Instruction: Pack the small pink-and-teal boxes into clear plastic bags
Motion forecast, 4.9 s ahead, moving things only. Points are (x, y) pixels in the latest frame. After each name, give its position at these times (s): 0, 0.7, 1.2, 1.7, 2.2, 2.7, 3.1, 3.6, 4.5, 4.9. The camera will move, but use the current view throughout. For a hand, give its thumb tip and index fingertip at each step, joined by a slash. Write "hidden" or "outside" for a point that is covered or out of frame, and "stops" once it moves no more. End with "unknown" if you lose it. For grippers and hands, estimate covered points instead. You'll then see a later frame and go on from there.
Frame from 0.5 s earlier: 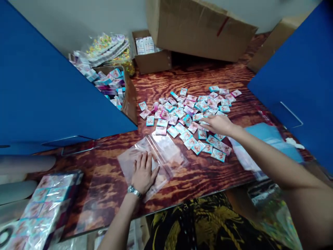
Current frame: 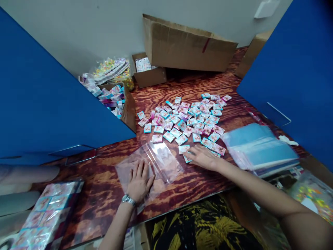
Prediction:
clear plastic bag: (148, 169) (149, 170) (151, 170) (151, 170) (148, 170) (144, 169) (144, 172) stops
stack of small boxes with teal top: hidden hidden (185, 108) (182, 114) (187, 114) (193, 162) (193, 186) (192, 178) (193, 174) (194, 175)
left hand: (153, 175)/(148, 162) (153, 174)/(148, 162) (152, 174)/(148, 163) (153, 174)/(148, 162) (152, 174)/(146, 163) (150, 175)/(143, 164) (155, 176)/(153, 166) (176, 181)/(179, 173) (179, 185)/(182, 177) (158, 181)/(156, 173)
right hand: (191, 159)/(184, 152) (197, 137)/(188, 129) (182, 113)/(181, 105) (180, 119)/(178, 109) (187, 115)/(185, 104) (194, 166)/(185, 154) (192, 193)/(185, 175) (193, 187)/(183, 167) (201, 184)/(192, 176) (199, 183)/(192, 176)

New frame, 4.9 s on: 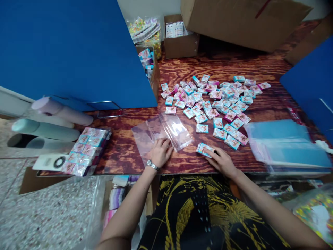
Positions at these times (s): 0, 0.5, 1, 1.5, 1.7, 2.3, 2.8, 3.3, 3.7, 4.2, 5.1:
clear plastic bag: (161, 138) (163, 142) (158, 144) (159, 149) (159, 153) (158, 151) (160, 154) (161, 155) (161, 155) (156, 158) (157, 157)
stack of small boxes with teal top: (205, 150) (198, 144) (178, 146) (176, 139) (176, 139) (172, 135) (171, 137) (170, 140) stops
small pink box: (171, 110) (171, 110) (171, 110) (171, 110) (171, 110) (171, 110) (171, 110) (171, 110) (183, 117) (184, 115) (184, 115)
left hand: (172, 146)/(170, 140) (169, 147)/(171, 144) (164, 140)/(164, 138) (167, 144)/(169, 140) (177, 156)/(181, 148) (177, 164)/(177, 155) (181, 163)/(178, 152) (179, 163)/(174, 151) (177, 162)/(173, 150) (173, 161)/(167, 146) (178, 160)/(176, 147)
right hand: (209, 158)/(204, 150) (200, 153)/(198, 142) (183, 152)/(176, 146) (180, 148)/(174, 139) (180, 147)/(174, 138) (174, 144)/(169, 134) (176, 143)/(169, 135) (178, 127)/(170, 122) (182, 132)/(177, 124) (176, 155)/(169, 151) (175, 145)/(169, 138)

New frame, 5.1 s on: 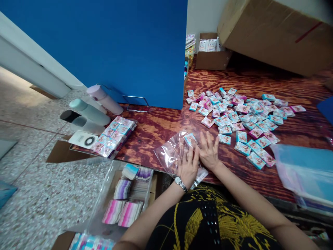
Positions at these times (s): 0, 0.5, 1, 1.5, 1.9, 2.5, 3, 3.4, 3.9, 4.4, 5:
clear plastic bag: (178, 155) (180, 151) (178, 146) (177, 145) (178, 144) (182, 145) stops
stack of small boxes with teal top: (190, 140) (191, 133) (190, 131) (190, 129) stops
stack of small boxes with pink top: hidden hidden hidden hidden hidden hidden (237, 118) (219, 119) (212, 108) (226, 147) (227, 156)
left hand: (196, 163)/(197, 149) (196, 167)/(196, 152) (198, 157)/(198, 146) (197, 155)/(198, 146) (196, 148)/(189, 133) (199, 148)/(191, 132) stops
right hand: (196, 147)/(192, 139) (190, 142)/(192, 130) (197, 138)/(191, 130) (198, 135)/(190, 127) (198, 135)/(190, 126) (238, 129)/(234, 124) (234, 122)/(236, 113) (216, 122)/(215, 115) (210, 110)/(217, 104) (228, 151)/(219, 138) (227, 163)/(224, 150)

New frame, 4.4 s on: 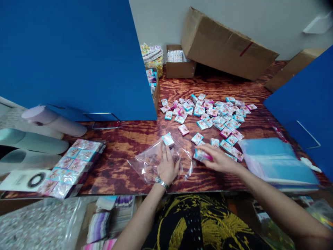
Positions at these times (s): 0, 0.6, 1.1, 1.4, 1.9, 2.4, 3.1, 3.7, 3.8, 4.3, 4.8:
clear plastic bag: (160, 159) (161, 158) (160, 159) (161, 159) (160, 159) (161, 160) (161, 159) (161, 160) (161, 160) (161, 164) (157, 166)
stack of small boxes with pink top: (202, 155) (205, 163) (207, 164) (208, 164) (206, 164) (205, 164) (207, 164) (207, 165) (206, 165) (202, 172) (173, 164)
left hand: (178, 159)/(166, 145) (179, 158)/(167, 144) (179, 158)/(167, 144) (180, 159)/(167, 144) (179, 159)/(167, 144) (179, 159)/(168, 144) (179, 159)/(167, 144) (179, 159)/(167, 145) (179, 159)/(167, 144) (171, 162)/(165, 147) (165, 158)/(163, 145)
right hand: (204, 158)/(194, 146) (206, 170)/(201, 157) (208, 171)/(205, 158) (211, 174)/(209, 161) (211, 174)/(207, 162) (210, 172)/(206, 162) (211, 172)/(208, 162) (210, 173)/(207, 163) (208, 174)/(206, 164) (206, 181)/(205, 172) (181, 172)/(170, 166)

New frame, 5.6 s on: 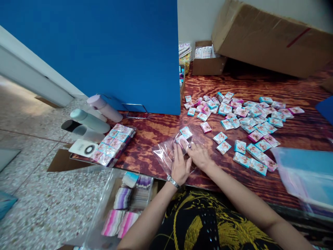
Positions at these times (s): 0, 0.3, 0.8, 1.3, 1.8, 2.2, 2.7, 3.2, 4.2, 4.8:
stack of small boxes with pink top: (182, 142) (180, 136) (179, 133) stops
stack of small pink-and-teal boxes: hidden hidden hidden hidden (230, 116) (229, 121) (237, 134) (236, 138) (227, 132) (227, 131)
left hand: (190, 158)/(180, 145) (189, 156)/(181, 142) (188, 148)/(177, 137) stops
right hand: (191, 149)/(181, 141) (187, 145)/(179, 135) (220, 148)/(216, 139) (233, 122)/(235, 114) (234, 119)/(226, 113) (230, 124)/(226, 114) (251, 139)/(235, 132) (250, 150)/(236, 146) (228, 136)/(225, 127) (227, 136)/(225, 127)

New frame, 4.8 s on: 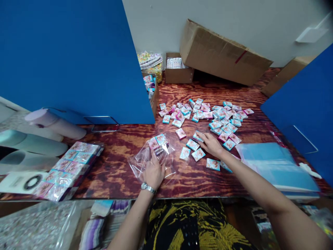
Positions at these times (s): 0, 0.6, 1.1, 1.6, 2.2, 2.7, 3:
stack of small pink-and-teal boxes: (199, 137) (200, 137) (192, 162) (152, 159) (151, 158) (146, 151) (146, 151)
left hand: (163, 162)/(153, 149) (163, 165)/(153, 151) (163, 168)/(154, 154) (165, 172)/(157, 158) (166, 180)/(155, 166) (169, 183)/(156, 168) (165, 179)/(154, 165)
right hand: (199, 142)/(197, 133) (202, 143)/(200, 134) (197, 169)/(192, 157) (160, 171)/(152, 163) (160, 163)/(150, 155) (156, 157)/(147, 145) (154, 160)/(149, 146)

